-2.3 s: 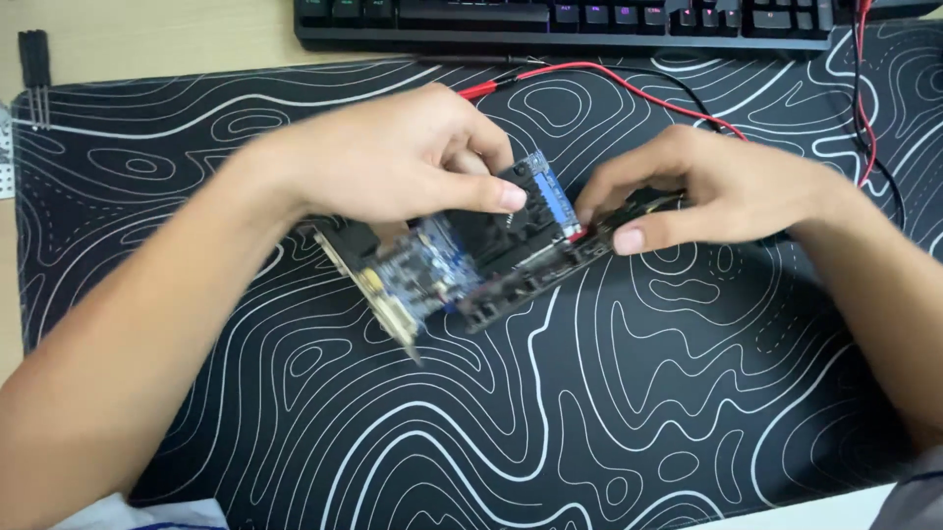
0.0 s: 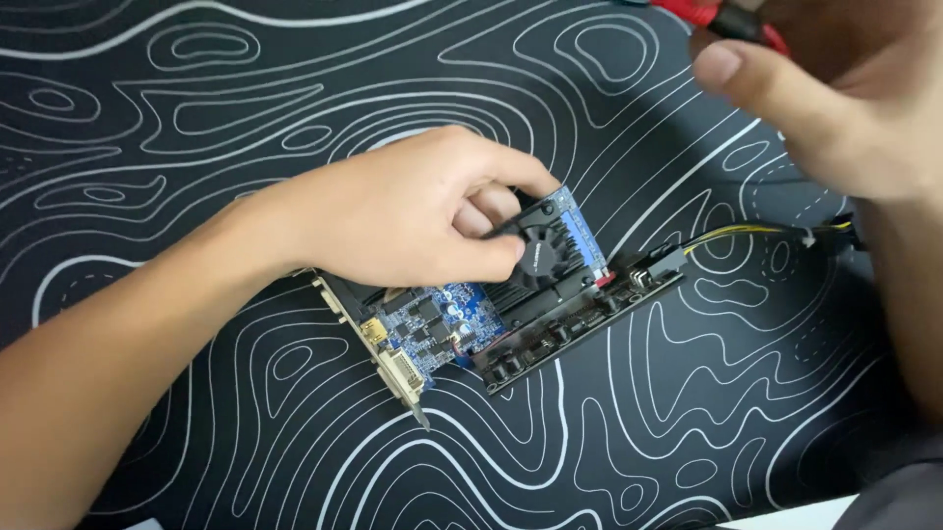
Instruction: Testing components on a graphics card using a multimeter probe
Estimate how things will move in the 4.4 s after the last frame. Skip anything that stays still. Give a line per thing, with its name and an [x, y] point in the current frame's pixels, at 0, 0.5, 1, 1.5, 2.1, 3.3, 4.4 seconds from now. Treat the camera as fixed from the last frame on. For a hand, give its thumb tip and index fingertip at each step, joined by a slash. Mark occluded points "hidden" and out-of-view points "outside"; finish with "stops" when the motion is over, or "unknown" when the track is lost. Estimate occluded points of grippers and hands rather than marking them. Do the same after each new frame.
blue graphics card on riser board: [479, 302] [476, 303] [469, 311] [470, 303] [484, 305] [497, 287] [497, 287]
red multimeter probe: [690, 9] [605, 41] [581, 71] [583, 77] [632, 47] [541, 63] [702, 140]
left hand: [530, 250]/[580, 233] [545, 281]/[574, 242] [550, 290]/[545, 242] [560, 280]/[538, 242] [574, 282]/[566, 205] [539, 64]/[513, 53] [599, 144]/[611, 164]
right hand: [707, 47]/outside [643, 92]/[637, 41] [629, 104]/[621, 65] [621, 115]/[604, 78] [644, 94]/[630, 51] [689, 61]/[722, 18] [703, 74]/[656, 71]

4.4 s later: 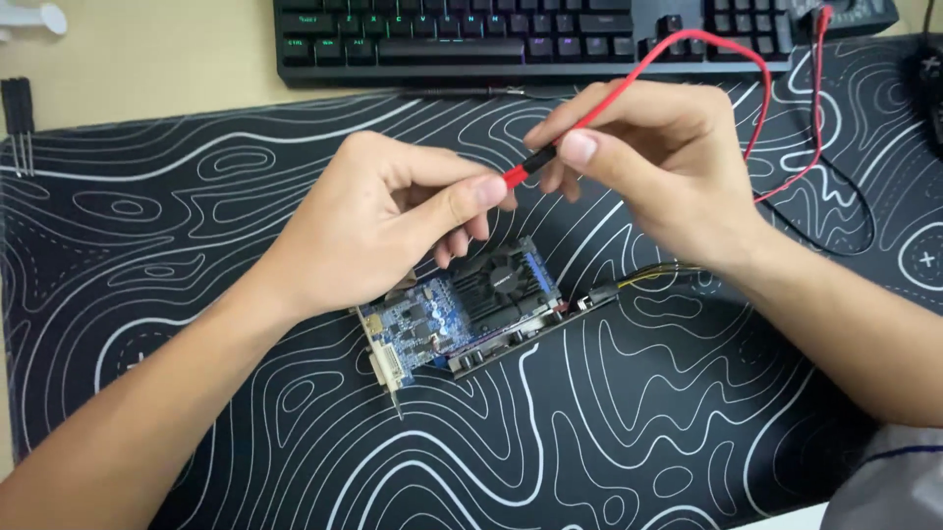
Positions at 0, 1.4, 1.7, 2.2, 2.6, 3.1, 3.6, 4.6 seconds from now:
red multimeter probe: [510, 178] [525, 236] [518, 228] [521, 230] [523, 228] [538, 194] [565, 167] [570, 191]
left hand: [500, 194]/[520, 208] [509, 255]/[468, 272] [515, 254]/[475, 267] [507, 240]/[450, 255] [509, 235]/[455, 251] [491, 228]/[494, 193] [487, 207]/[490, 176] [460, 198]/[465, 218]
right hand: [560, 143]/[536, 144] [542, 236]/[553, 246] [531, 228]/[539, 244] [543, 232]/[550, 241] [550, 232]/[554, 242] [564, 194]/[556, 188] [581, 164]/[553, 177] [578, 183]/[561, 215]

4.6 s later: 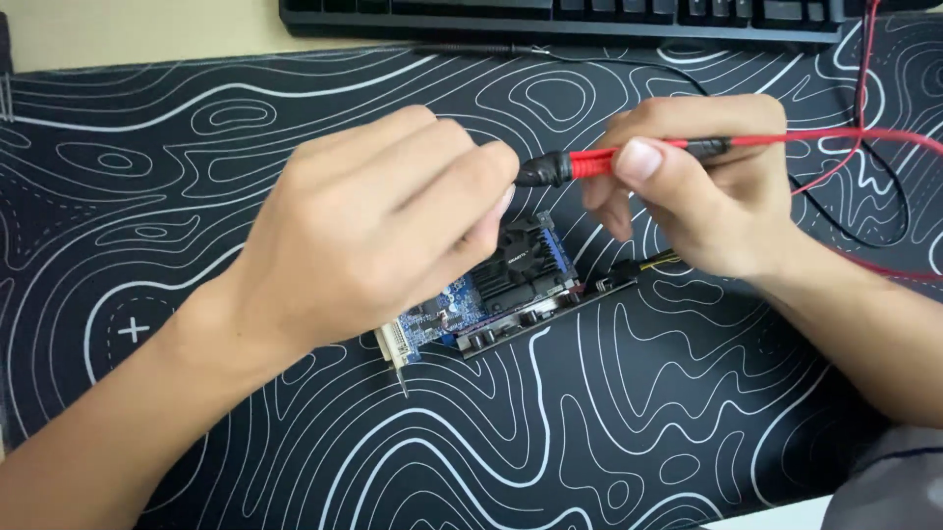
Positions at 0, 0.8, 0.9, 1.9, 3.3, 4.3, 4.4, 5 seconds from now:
red multimeter probe: [604, 160] [603, 180] [599, 183] [573, 214] [595, 213] [549, 261] [548, 261] [692, 51]
left hand: [482, 162]/[486, 185] [495, 192]/[497, 208] [489, 193]/[490, 218] [487, 212]/[475, 256] [491, 222]/[476, 262] [476, 234]/[440, 290] [473, 230]/[440, 288] [453, 87]/[459, 47]
right hand: [612, 151]/[587, 188] [602, 181]/[577, 214] [596, 190]/[572, 211] [561, 238]/[564, 200] [588, 235]/[569, 214] [547, 263]/[558, 229] [546, 259]/[558, 229] [683, 58]/[650, 83]

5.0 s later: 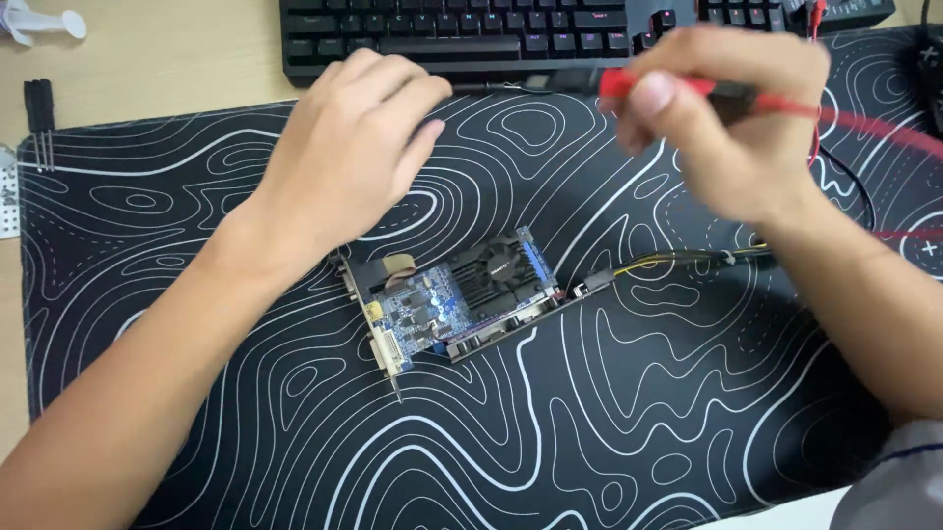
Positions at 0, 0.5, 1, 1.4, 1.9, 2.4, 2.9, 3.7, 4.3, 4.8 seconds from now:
red multimeter probe: [634, 84] [631, 61] [615, 57] [601, 71] [609, 71] [597, 86] [590, 104] [573, 116] [595, 88] [588, 91]
black multimeter probe: [469, 88] [483, 83] [494, 123] [539, 128] [550, 128] [537, 167] [543, 198] [537, 197] [487, 118] [462, 132]
left hand: [437, 125]/[440, 91] [444, 107]/[436, 98] [468, 134]/[467, 125] [521, 158]/[532, 105] [526, 162]/[539, 102] [530, 182]/[524, 144] [545, 203]/[534, 179] [541, 200]/[549, 179] [513, 148]/[512, 116] [512, 135]/[515, 124]
right hand: [624, 90]/[604, 112] [628, 47]/[612, 81] [599, 69]/[564, 50] [551, 127]/[553, 99] [558, 126]/[560, 99] [551, 148]/[553, 126] [550, 156]/[555, 150] [549, 161]/[543, 156] [555, 130]/[562, 132] [550, 133]/[558, 133]

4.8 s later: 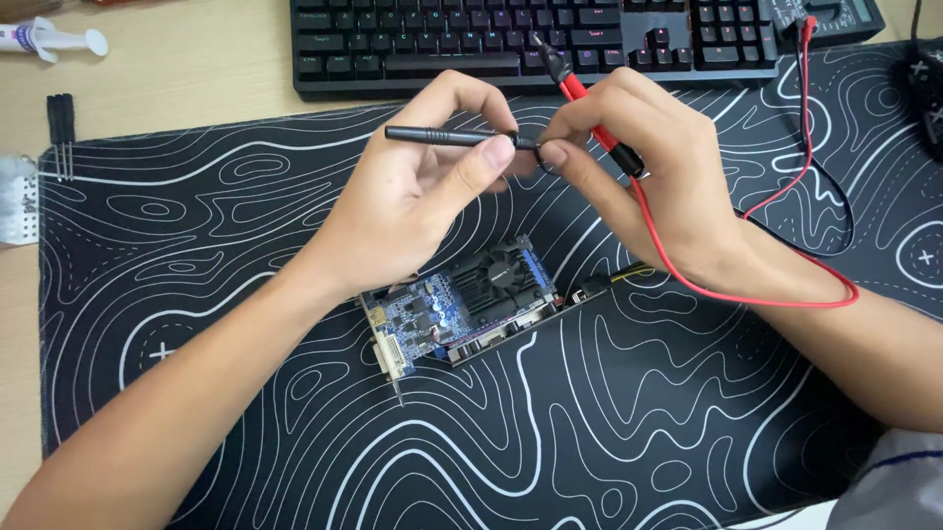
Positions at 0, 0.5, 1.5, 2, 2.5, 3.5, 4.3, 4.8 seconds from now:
blue graphics card on riser board: [452, 299] [452, 299] [452, 305] [456, 302] [567, 198] [569, 194] stops
red multimeter probe: [584, 105] [591, 100] [506, 243] [503, 237] [674, 151] [663, 148] stops
black multimeter probe: [457, 138] [463, 131] hidden hidden hidden [429, 151] [472, 177] [474, 168]
left hand: [510, 145]/[513, 135] [494, 132]/[526, 126] outside [34, 63]/[20, 60] unknown
right hand: [548, 144]/[556, 144] [554, 136]/[560, 134] [502, 352]/[469, 261] [511, 364]/[466, 245] [590, 268]/[605, 154] [577, 257]/[607, 152] stops

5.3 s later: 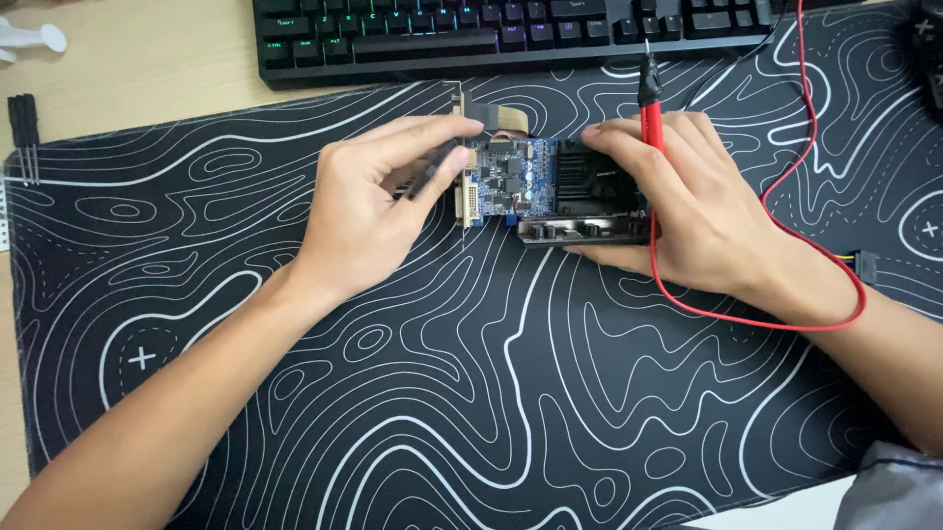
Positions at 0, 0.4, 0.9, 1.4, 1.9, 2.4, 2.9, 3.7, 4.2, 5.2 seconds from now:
red multimeter probe: [651, 125] [654, 123] [657, 120] [656, 124] [663, 125] [666, 127] [657, 127] [672, 111] [678, 103] [677, 115]
black multimeter probe: [436, 163] [381, 148] [369, 139] [365, 143] [350, 150] [346, 149] [344, 150] [413, 276] [416, 253] [398, 153]
left hand: [465, 159]/[480, 125] [448, 145]/[462, 121] [443, 139]/[446, 132] [440, 142]/[450, 132] [435, 150]/[441, 147] [432, 152]/[443, 153] [428, 157]/[436, 137] [408, 292]/[416, 267] [416, 275]/[401, 268] [424, 163]/[439, 124]
right hand: [566, 247]/[591, 135] [568, 245]/[594, 133] [569, 248]/[593, 135] [568, 252]/[591, 138] [571, 257]/[596, 144] [575, 258]/[598, 146] [571, 260]/[592, 144] [579, 248]/[606, 131] [582, 248]/[612, 126] [592, 251]/[610, 133]

